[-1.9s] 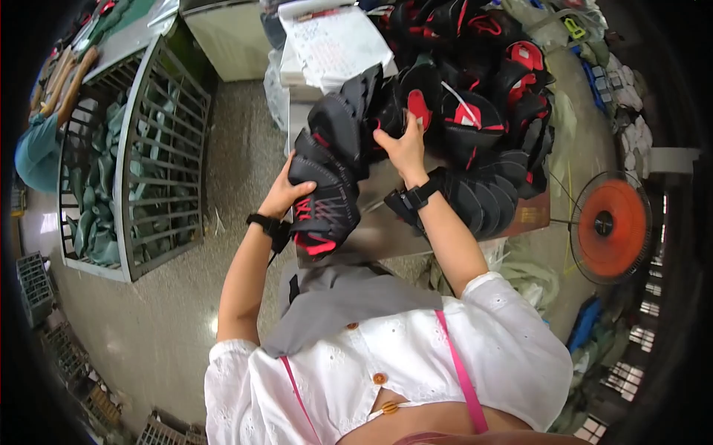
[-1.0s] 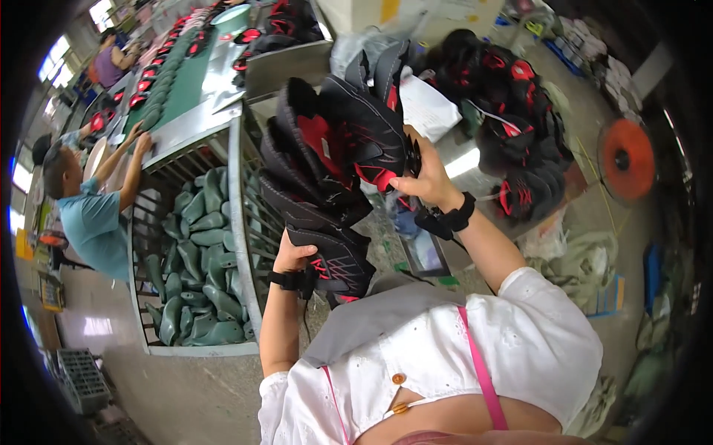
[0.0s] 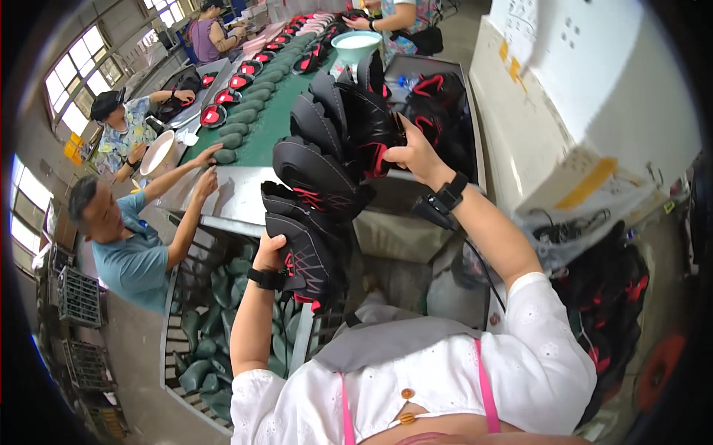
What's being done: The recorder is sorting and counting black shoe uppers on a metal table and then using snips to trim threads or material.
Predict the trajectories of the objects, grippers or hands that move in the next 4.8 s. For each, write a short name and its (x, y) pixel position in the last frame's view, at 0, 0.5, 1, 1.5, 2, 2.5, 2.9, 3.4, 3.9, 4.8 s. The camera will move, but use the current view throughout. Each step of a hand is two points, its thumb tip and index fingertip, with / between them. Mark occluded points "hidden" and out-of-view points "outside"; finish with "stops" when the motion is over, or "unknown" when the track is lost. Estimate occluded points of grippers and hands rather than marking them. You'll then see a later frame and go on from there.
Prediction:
stack of black and red shoe uppers: (323, 172) (327, 110) (338, 118) (337, 97) (337, 110) (316, 128) (321, 127) (328, 125) (327, 116) (332, 113)
left hand: (283, 237)/(296, 215) (317, 146)/(308, 121) (331, 159)/(318, 137) (323, 156)/(337, 126) (331, 148)/(336, 116) (312, 163)/(293, 143) (329, 162)/(313, 141) (321, 172)/(306, 162) (329, 193)/(313, 174) (331, 184)/(314, 164)
right hand: (386, 154)/(376, 123) (356, 87)/(355, 70) (364, 105)/(360, 97) (374, 113)/(367, 108) (372, 101)/(366, 98) (381, 99)/(372, 101) (398, 140)/(387, 143) (426, 170)/(424, 176) (441, 190)/(441, 184) (446, 192)/(447, 187)

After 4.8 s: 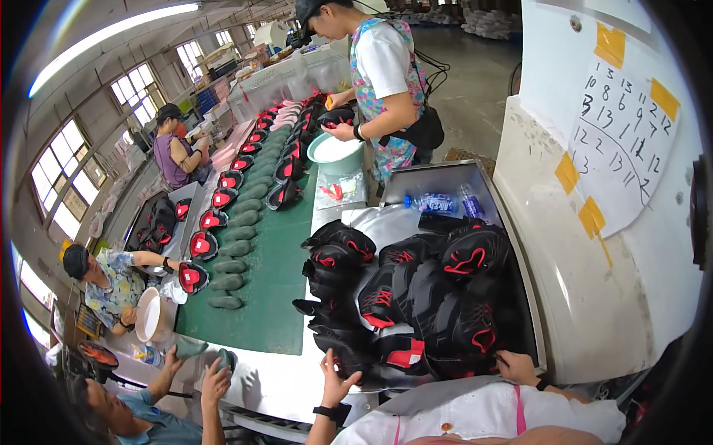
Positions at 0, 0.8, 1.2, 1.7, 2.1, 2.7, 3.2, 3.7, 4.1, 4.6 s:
stack of black and red shoe uppers: (338, 298) (334, 298) (334, 299) (337, 297) (336, 299) (333, 284) (333, 292) stops
row of nested black shoe uppers: (466, 295) (466, 295) (466, 295) (466, 295) (466, 295) (466, 295) (466, 295) (468, 295) (468, 290) (471, 278)
left hand: (360, 374)/(332, 352) (368, 377)/(361, 362) (357, 373)/(342, 347) (376, 354)/(361, 336) (366, 374)/(355, 356) (373, 366)/(367, 338) (427, 375)/(438, 338) (447, 371)/(474, 363) (435, 376)/(451, 371) (428, 363)/(437, 350)

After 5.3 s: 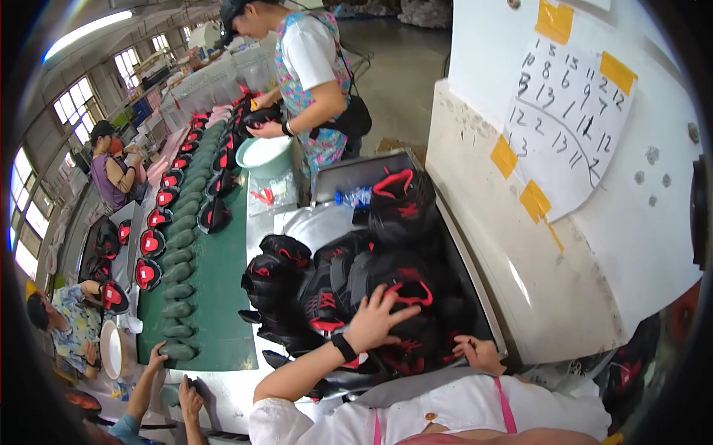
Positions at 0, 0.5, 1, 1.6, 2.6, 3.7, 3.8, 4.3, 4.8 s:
small black thread snips: (472, 344) (473, 341) hidden hidden (421, 364) (451, 412) (453, 416) outside outside
left hand: (398, 338)/(419, 307) (407, 330)/(428, 292) (407, 384)/(422, 356) (387, 382)/(374, 363) (403, 389)/(412, 373) (402, 387)/(397, 376) (402, 386)/(398, 375) (383, 402)/(392, 378) (422, 391)/(411, 374)
right hand: (465, 344)/(458, 339) (467, 341)/(461, 341) (460, 339)/(457, 339) (396, 381)/(395, 376) (416, 370)/(410, 370) (456, 405)/(451, 396) (452, 422)/(446, 415) outside outside

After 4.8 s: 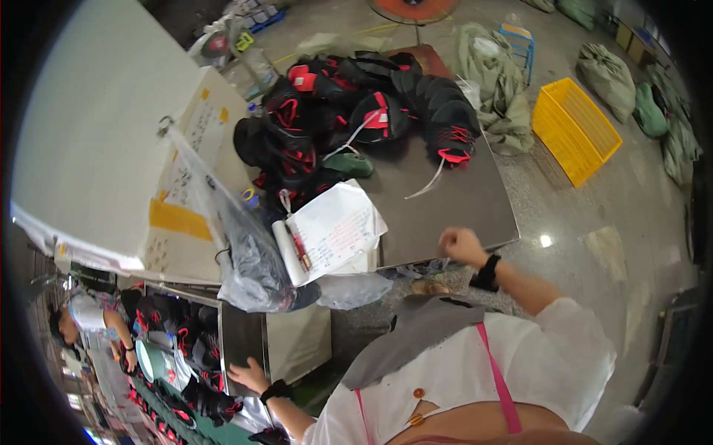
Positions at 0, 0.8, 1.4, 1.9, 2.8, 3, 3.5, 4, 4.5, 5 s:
strung bundle of black shoe uppers: (435, 109) (427, 99) (426, 107) (567, 271) (602, 373) hidden hidden hidden hidden hidden
small black thread snips: (412, 251) (478, 158) hidden hidden hidden hidden hidden hidden hidden hidden
white tying string: (351, 141) (457, 162) (459, 140) (523, 187) (577, 395) (571, 436) hidden hidden hidden hidden
left hand: (250, 359)/(228, 362) (378, 124)/(371, 120) (377, 104)/(373, 106) (491, 386)/(493, 381) (600, 374)/(604, 369) unknown
right hand: (442, 241)/(443, 243) (470, 162)/(470, 165) (488, 124)/(481, 123) (540, 153)/(540, 157) (572, 415)/(574, 413) unknown

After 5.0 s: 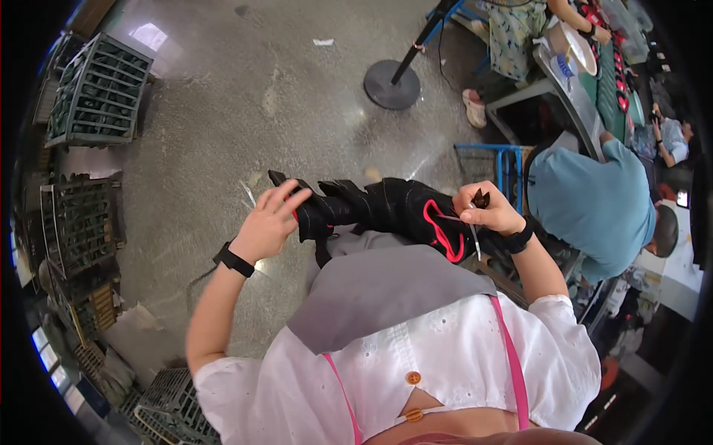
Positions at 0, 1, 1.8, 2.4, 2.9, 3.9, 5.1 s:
strung bundle of black shoe uppers: (373, 208) (375, 217) (400, 209) (408, 188) (408, 154) outside outside
small black thread snips: (480, 200) (490, 251) (478, 248) (437, 254) (425, 209) hidden outside
white tying string: (472, 231) (275, 230) (395, 214) hidden hidden hidden outside
left hand: (289, 230)/(285, 229) (315, 255)/(314, 251) (318, 224)/(318, 222) (351, 197)/(359, 198) (363, 163)/(367, 165) outside unknown
right hand: (462, 219)/(479, 215) (480, 244)/(481, 250) (461, 246)/(471, 255) (416, 259)/(432, 267) (405, 210)/(423, 222) outside outside

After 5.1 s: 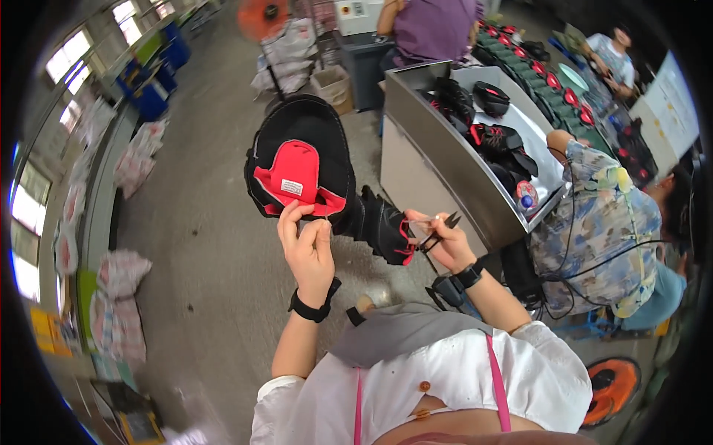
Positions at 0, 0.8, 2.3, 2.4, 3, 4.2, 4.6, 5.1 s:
strung bundle of black shoe uppers: (329, 195) (511, 73) (510, 121) (510, 121) (510, 121) hidden hidden hidden
small black thread snips: (443, 228) (546, 108) hidden hidden (464, 410) hidden outside outside
white tying string: (418, 239) hidden (439, 59) (447, 60) (515, 303) outside outside outside
left hand: (326, 224)/(325, 226) (480, 67)/(479, 69) (412, 49)/(409, 53) (417, 51)/(415, 55) (518, 247)/(508, 250) outside outside outside
right hand: (440, 222)/(437, 224) (540, 101)/(536, 101) (460, 65)/(467, 73) (470, 64)/(478, 72) (492, 411)/(483, 404) outside outside outside

